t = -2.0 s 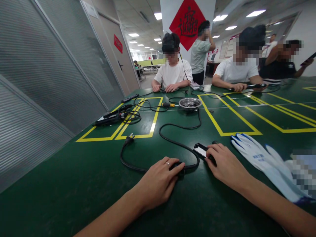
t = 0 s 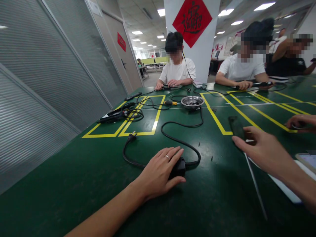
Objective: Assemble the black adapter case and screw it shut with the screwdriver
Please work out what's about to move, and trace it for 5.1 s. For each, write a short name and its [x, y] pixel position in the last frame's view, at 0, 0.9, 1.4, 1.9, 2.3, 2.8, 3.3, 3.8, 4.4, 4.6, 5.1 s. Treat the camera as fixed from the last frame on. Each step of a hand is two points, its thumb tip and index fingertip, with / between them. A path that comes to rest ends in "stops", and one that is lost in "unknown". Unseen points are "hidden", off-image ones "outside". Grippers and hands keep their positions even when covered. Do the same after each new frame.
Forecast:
green-handled screwdriver: [242, 145] [245, 144] [241, 156] [241, 156] [240, 157] [240, 158] [241, 158] [237, 155] [248, 149] [259, 145] [262, 149]
small black screw: [199, 144] [194, 147] [179, 158] [181, 158] [182, 157] [183, 158] [182, 160] hidden hidden hidden hidden
left hand: [185, 180]/[185, 152] [179, 176]/[184, 164] [179, 175]/[182, 164] [181, 176]/[186, 163] [182, 176]/[185, 163] [181, 174]/[185, 158] [181, 175]/[184, 158] [180, 174]/[187, 158] stops
right hand: [233, 139]/[237, 137] [243, 142]/[259, 135] [246, 152]/[264, 141] [244, 156]/[262, 143] [244, 158]/[263, 145] [244, 161]/[265, 147] [246, 157]/[264, 145] [241, 156]/[253, 146] [254, 143]/[264, 139] [264, 138]/[278, 133] [268, 139]/[284, 133]

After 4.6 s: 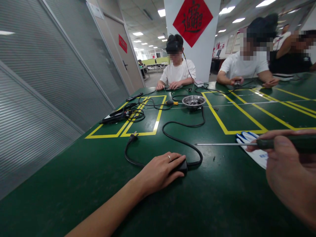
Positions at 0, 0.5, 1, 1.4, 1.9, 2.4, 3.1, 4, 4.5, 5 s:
green-handled screwdriver: [264, 144] [267, 148] [276, 154] [271, 152] [271, 150] [245, 156] [249, 152] [253, 152] [254, 152] [256, 151]
small black screw: [214, 158] [214, 158] [214, 158] [213, 159] [197, 158] [182, 167] hidden hidden hidden hidden
left hand: [182, 175]/[188, 158] [181, 175]/[189, 160] [171, 174]/[175, 160] [175, 173]/[177, 159] [180, 175]/[181, 157] [179, 166]/[182, 165] [166, 164]/[174, 165] [177, 173]/[178, 169] [174, 169]/[177, 168] [183, 177]/[184, 149]
right hand: [270, 137]/[285, 132] [274, 138]/[291, 131] [275, 142]/[298, 135] [279, 138]/[293, 129] [284, 137]/[296, 133] [255, 146]/[256, 148] [257, 142]/[260, 146] [263, 141]/[266, 144] [266, 142]/[267, 142] [268, 142]/[272, 140]

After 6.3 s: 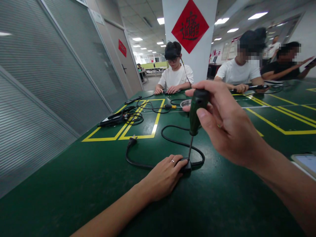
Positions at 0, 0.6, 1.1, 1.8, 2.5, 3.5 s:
green-handled screwdriver: [194, 128] [201, 129] [201, 126] [204, 126] [197, 126] [199, 126]
right hand: [198, 114]/[189, 87] [193, 121]/[201, 93] [197, 120]/[197, 90] [201, 115]/[204, 85] [201, 120]/[194, 82] [199, 123]/[200, 87]

